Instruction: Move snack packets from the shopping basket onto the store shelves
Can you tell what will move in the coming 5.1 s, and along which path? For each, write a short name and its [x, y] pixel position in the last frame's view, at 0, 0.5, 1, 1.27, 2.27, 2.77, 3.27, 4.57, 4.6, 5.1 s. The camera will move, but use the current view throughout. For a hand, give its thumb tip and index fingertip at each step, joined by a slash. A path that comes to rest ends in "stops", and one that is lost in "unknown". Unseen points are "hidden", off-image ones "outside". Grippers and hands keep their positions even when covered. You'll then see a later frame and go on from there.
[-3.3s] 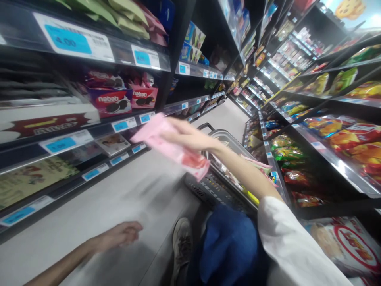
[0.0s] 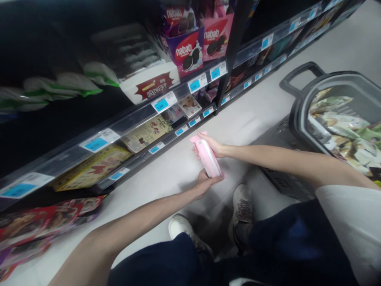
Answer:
pink snack packet: [207, 156] [207, 157] [205, 160] [205, 158] [188, 103] outside outside outside stops
left hand: [224, 177]/[220, 172] [222, 173]/[216, 168] [212, 182]/[220, 165] [213, 180]/[218, 167] unknown
right hand: [198, 130]/[193, 146] [192, 139]/[193, 145] [192, 143]/[196, 141] [191, 142]/[196, 139] [225, 99]/[203, 76] unknown

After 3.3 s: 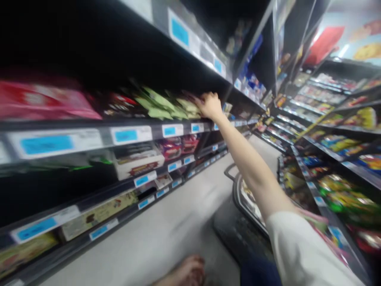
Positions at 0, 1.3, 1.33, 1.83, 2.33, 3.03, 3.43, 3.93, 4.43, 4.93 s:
white and brown snack bar: hidden hidden hidden [231, 179] [160, 243] [172, 256] [173, 257] [171, 258] [168, 252] [170, 249]
left hand: [207, 265]/[205, 264] [193, 264]/[193, 261] [193, 264]/[193, 261] [191, 264]/[192, 261] [178, 263]/[179, 260] [177, 273]/[179, 265] [177, 275]/[179, 267] [178, 260]/[179, 268] [175, 252]/[174, 258] [170, 249]/[169, 254]
right hand: [198, 99]/[203, 100] [249, 202]/[251, 198] [249, 202]/[252, 198] [237, 188]/[238, 185] [156, 237]/[164, 248] [167, 250]/[175, 260] [168, 252]/[175, 262] [170, 263]/[174, 257] [174, 266]/[171, 257] [173, 248]/[172, 253]

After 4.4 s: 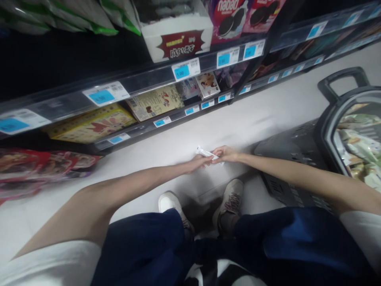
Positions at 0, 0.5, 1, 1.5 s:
right hand: [213, 164]/[211, 158] [214, 153]/[212, 156] stops

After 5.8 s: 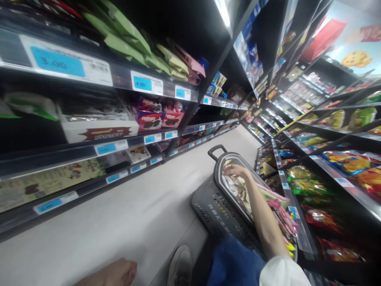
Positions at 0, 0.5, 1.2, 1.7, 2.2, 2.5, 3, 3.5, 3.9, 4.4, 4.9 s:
white and brown snack bar: hidden [233, 168] [140, 218] [151, 230] [152, 228] [152, 227] [148, 229] [131, 222] [135, 209] [122, 166] [93, 109]
right hand: [222, 175]/[225, 174] [231, 163]/[234, 163] [100, 229]/[126, 233] [126, 228]/[137, 247] [131, 224]/[139, 246] [131, 224]/[139, 245] [134, 234]/[139, 239] [141, 221]/[136, 217] [136, 213]/[133, 212] [146, 188]/[118, 190] [142, 223]/[120, 229]

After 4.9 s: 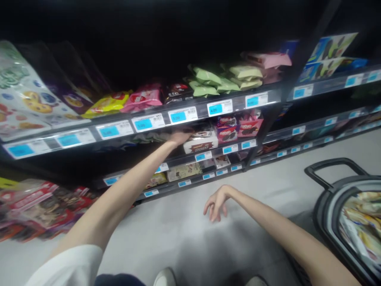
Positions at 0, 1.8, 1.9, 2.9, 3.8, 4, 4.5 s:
white and brown snack bar: hidden hidden hidden hidden [217, 207] [216, 204] [217, 194]
white and brown snack bar: hidden hidden hidden hidden [222, 214] [223, 209] [232, 197]
left hand: [196, 132]/[194, 131] [209, 143]/[214, 139] [213, 158]/[220, 155] [217, 191]/[223, 198] [218, 207]/[219, 204] [218, 205]/[219, 204] unknown
right hand: [215, 223]/[205, 218] [250, 240]/[263, 239] [322, 179]/[336, 193] outside [216, 219]/[223, 215] [218, 212]/[221, 214] [223, 202]/[230, 201]

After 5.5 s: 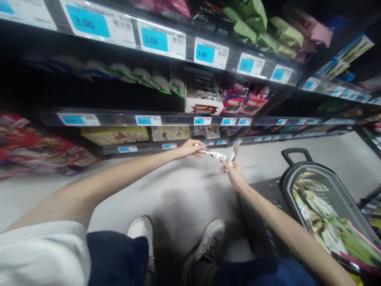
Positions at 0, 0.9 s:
white and brown snack bar: [215, 154] [221, 118]
left hand: [209, 147]/[206, 149] [212, 118]/[217, 116]
right hand: [223, 160]/[225, 160] [229, 156]/[229, 159]

